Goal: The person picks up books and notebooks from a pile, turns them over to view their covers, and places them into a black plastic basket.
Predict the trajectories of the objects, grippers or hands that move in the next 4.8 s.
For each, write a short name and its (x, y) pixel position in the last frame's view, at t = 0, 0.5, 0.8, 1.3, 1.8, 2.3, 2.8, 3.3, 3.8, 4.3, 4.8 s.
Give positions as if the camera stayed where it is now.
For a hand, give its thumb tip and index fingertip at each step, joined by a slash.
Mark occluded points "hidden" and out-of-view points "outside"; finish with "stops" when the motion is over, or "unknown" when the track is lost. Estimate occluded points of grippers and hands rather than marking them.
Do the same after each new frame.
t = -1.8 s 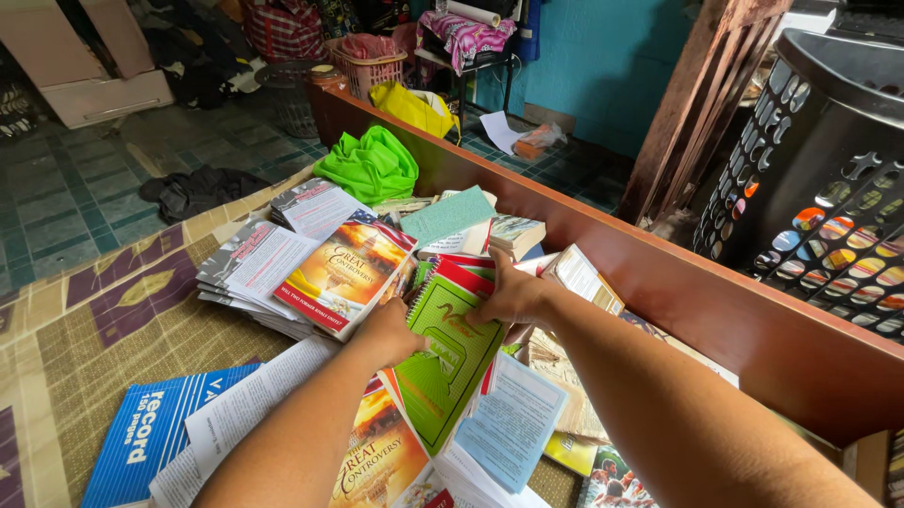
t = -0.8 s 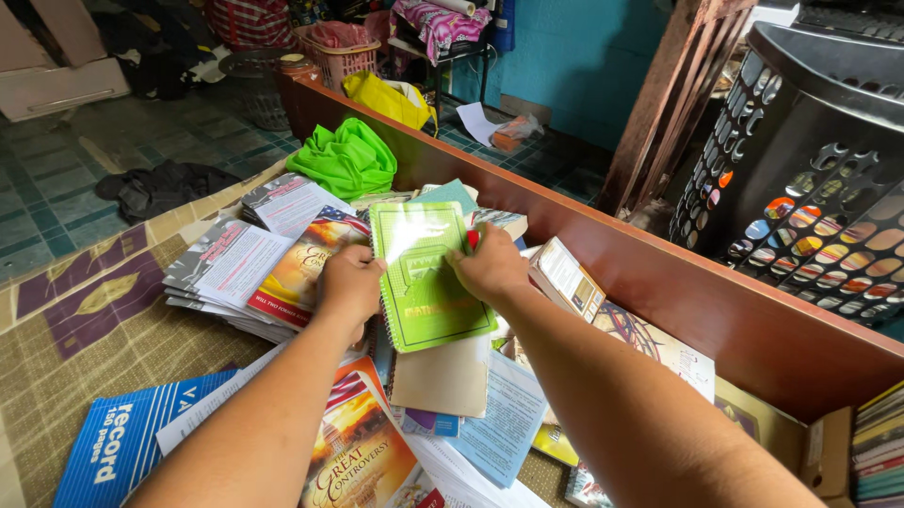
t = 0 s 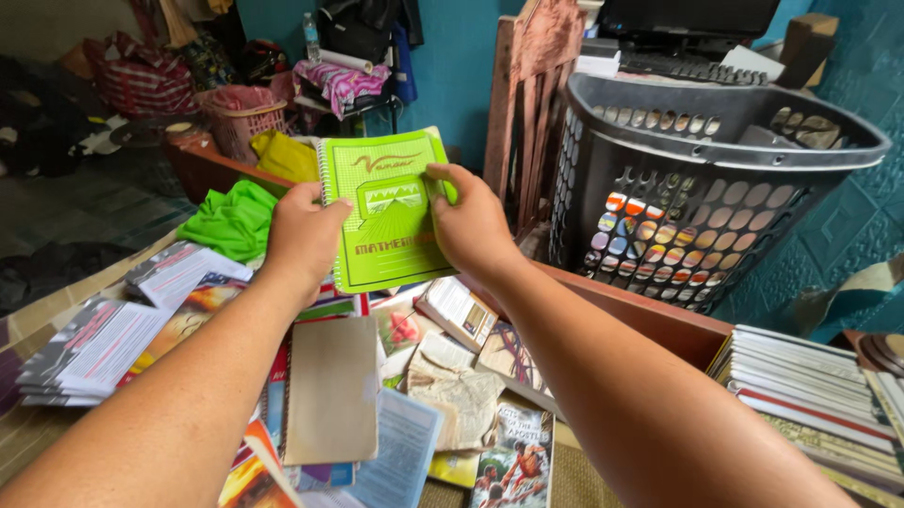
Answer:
lime green Vanda mathematics notebook: (388, 209) (521, 111) (605, 70) (672, 109) (627, 177) (619, 195) (621, 241) stops
left hand: (347, 200)/(347, 192) (471, 111)/(457, 75) (550, 74)/(551, 42) (635, 117)/(638, 103) (588, 170)/(584, 172) (591, 183)/(588, 185) (625, 154)/(628, 156) (612, 111)/(610, 104) (482, 187)/(485, 164) (346, 310)/(361, 276) (319, 362)/(307, 320)
right hand: (438, 197)/(430, 168) (575, 98)/(565, 69) (652, 74)/(635, 46) (709, 97)/(700, 100) (659, 183)/(642, 171) (671, 198)/(628, 181) (657, 160)/(632, 157) (641, 110)/(621, 94) (504, 172)/(495, 156) (392, 302)/(385, 281) (369, 322)/(375, 311)

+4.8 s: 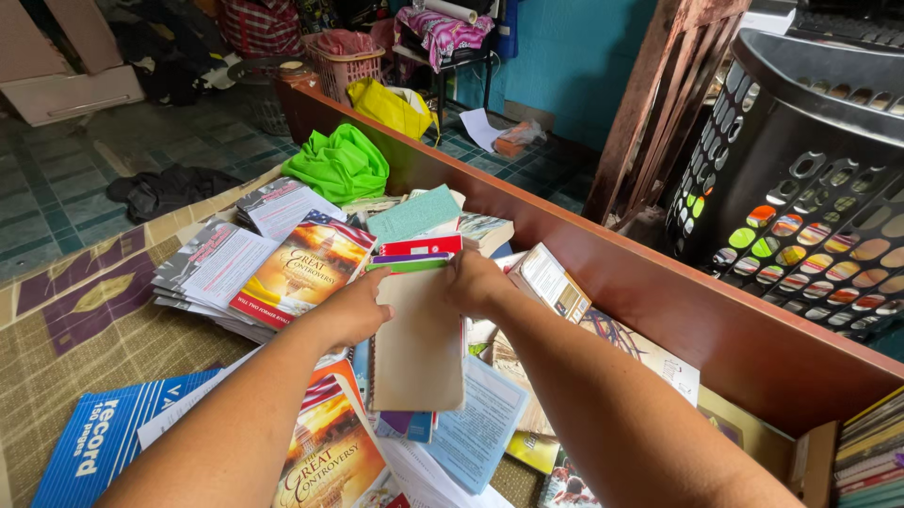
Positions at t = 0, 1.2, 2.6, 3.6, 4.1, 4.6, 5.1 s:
plain beige spiral notebook: (418, 341) (416, 265) (826, 18) (776, 159) (738, 211) (745, 239) (745, 239)
left hand: (393, 313)/(385, 269) (377, 268)/(378, 256) (767, 25)/(775, 22) (745, 153)/(743, 147) (741, 159)/(736, 157) (808, 116)/(789, 110) (849, 73)/(784, 103)
right hand: (447, 280)/(452, 271) (457, 260)/(452, 234) (901, 1)/(888, 4) (841, 171)/(810, 163) (843, 191)/(788, 166) (848, 113)/(833, 84) (900, 47)/(883, 78)

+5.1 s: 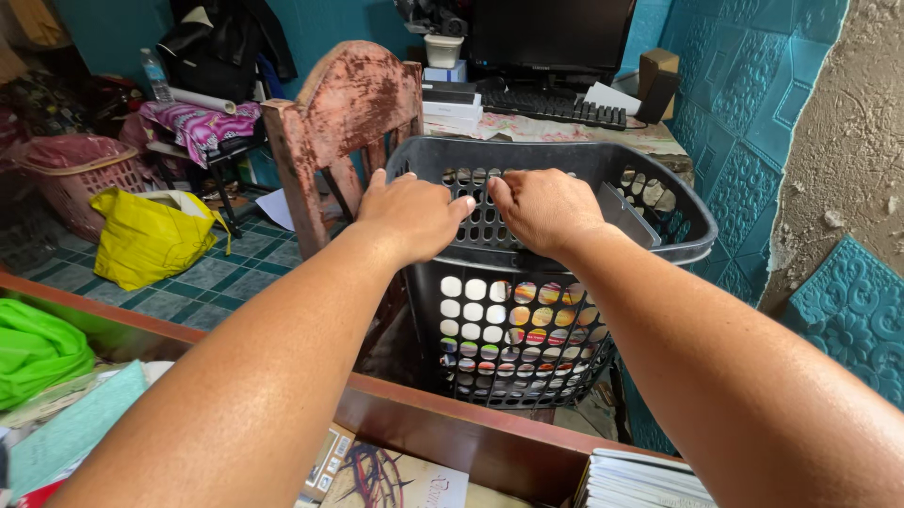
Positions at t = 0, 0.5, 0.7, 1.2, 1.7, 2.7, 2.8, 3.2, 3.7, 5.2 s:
Avon catalog: outside outside outside outside outside outside outside outside (49, 407) (479, 218)
left hand: (465, 201)/(440, 221) (324, 279)/(314, 231) (231, 342)/(229, 284) (47, 504)/(49, 439) outside outside outside outside outside (457, 225)/(445, 209)
right hand: (490, 179)/(502, 194) (352, 259)/(347, 221) (262, 326)/(259, 283) (126, 484)/(133, 446) outside outside outside/(124, 504) (90, 458)/(127, 434) (67, 420)/(97, 343) (517, 230)/(505, 219)

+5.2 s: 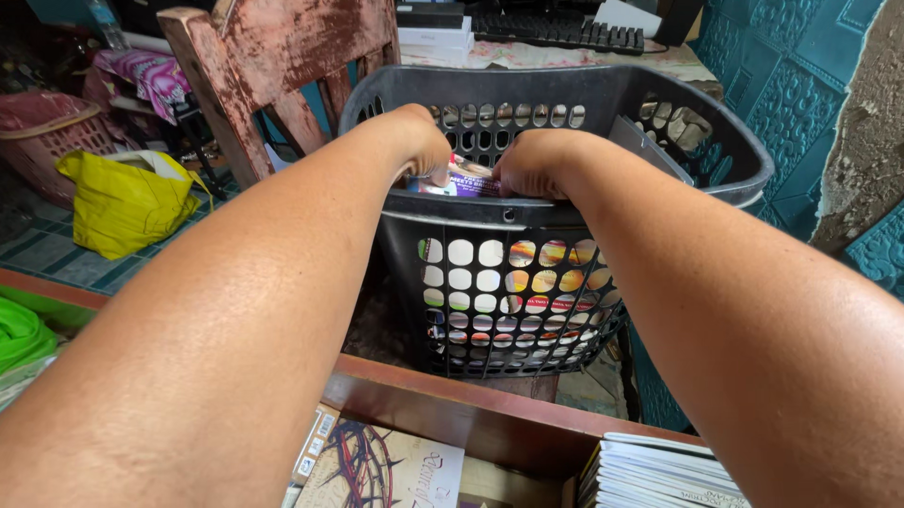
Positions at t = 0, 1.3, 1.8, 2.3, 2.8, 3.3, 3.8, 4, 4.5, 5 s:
Avon catalog: (460, 181) (473, 303) stops
left hand: (434, 190)/(422, 171) (408, 147)/(412, 145) (216, 212)/(218, 181) outside outside outside outside outside outside outside
right hand: (506, 192)/(493, 180) (490, 130)/(476, 113) (262, 188)/(261, 146) (43, 411)/(49, 344) outside/(97, 493) outside outside/(38, 495) outside/(10, 462) (28, 472)/(106, 427) (55, 465)/(87, 449)

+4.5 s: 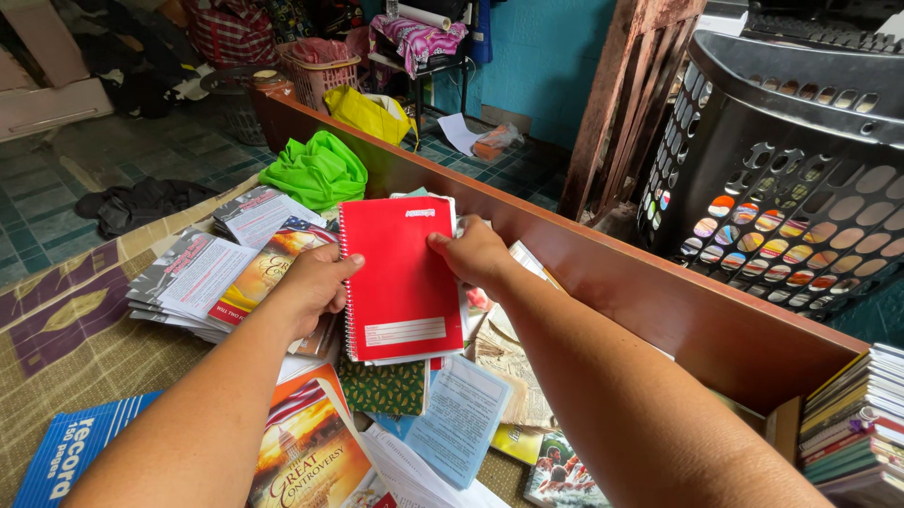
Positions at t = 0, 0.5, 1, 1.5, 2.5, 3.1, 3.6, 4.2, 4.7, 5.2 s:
red spiral notebook with white label: (401, 278) (411, 258) (461, 193) (627, 36) (772, 107) (751, 142) (719, 204) (720, 229) stops
left hand: (361, 259)/(367, 266) (375, 256)/(377, 248) (407, 207)/(403, 175) (545, 59)/(549, 33) (717, 111)/(707, 116) (716, 142)/(711, 138) (731, 132)/(729, 130) (758, 62)/(736, 76) (614, 97)/(602, 97) (433, 226)/(431, 200)
right hand: (432, 238)/(456, 235) (447, 238)/(450, 242) (506, 185)/(505, 187) (667, 57)/(666, 18) (809, 118)/(783, 119) (779, 167)/(774, 162) (767, 153)/(756, 153) (847, 47)/(824, 44) (656, 90)/(646, 69) (467, 221)/(463, 200)

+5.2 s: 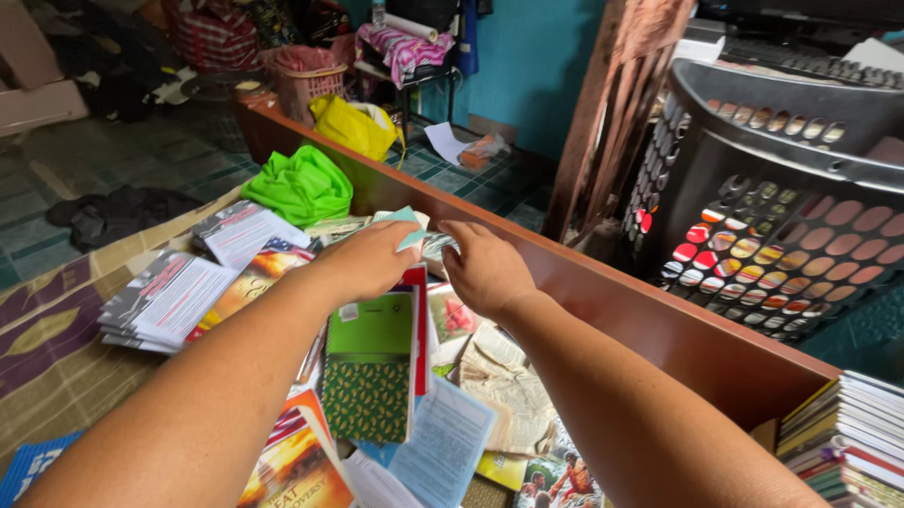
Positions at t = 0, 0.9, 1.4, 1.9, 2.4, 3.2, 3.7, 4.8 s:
green leaf-patterned spiral notebook: (369, 367) (367, 375) (372, 364) (369, 271) (365, 265) (384, 258) (454, 204) (797, 70)
left hand: (414, 253)/(413, 225) (348, 306)/(339, 287) (339, 310)/(327, 282) (333, 255)/(337, 236) (326, 254)/(330, 235) (349, 260)/(345, 254) (404, 226)/(395, 173) (716, 81)/(728, 73)
right hand: (448, 249)/(444, 226) (405, 324)/(410, 292) (390, 304)/(395, 290) (400, 224)/(410, 201) (405, 264)/(407, 253) (432, 268)/(439, 260) (496, 204)/(502, 203) (813, 77)/(795, 79)

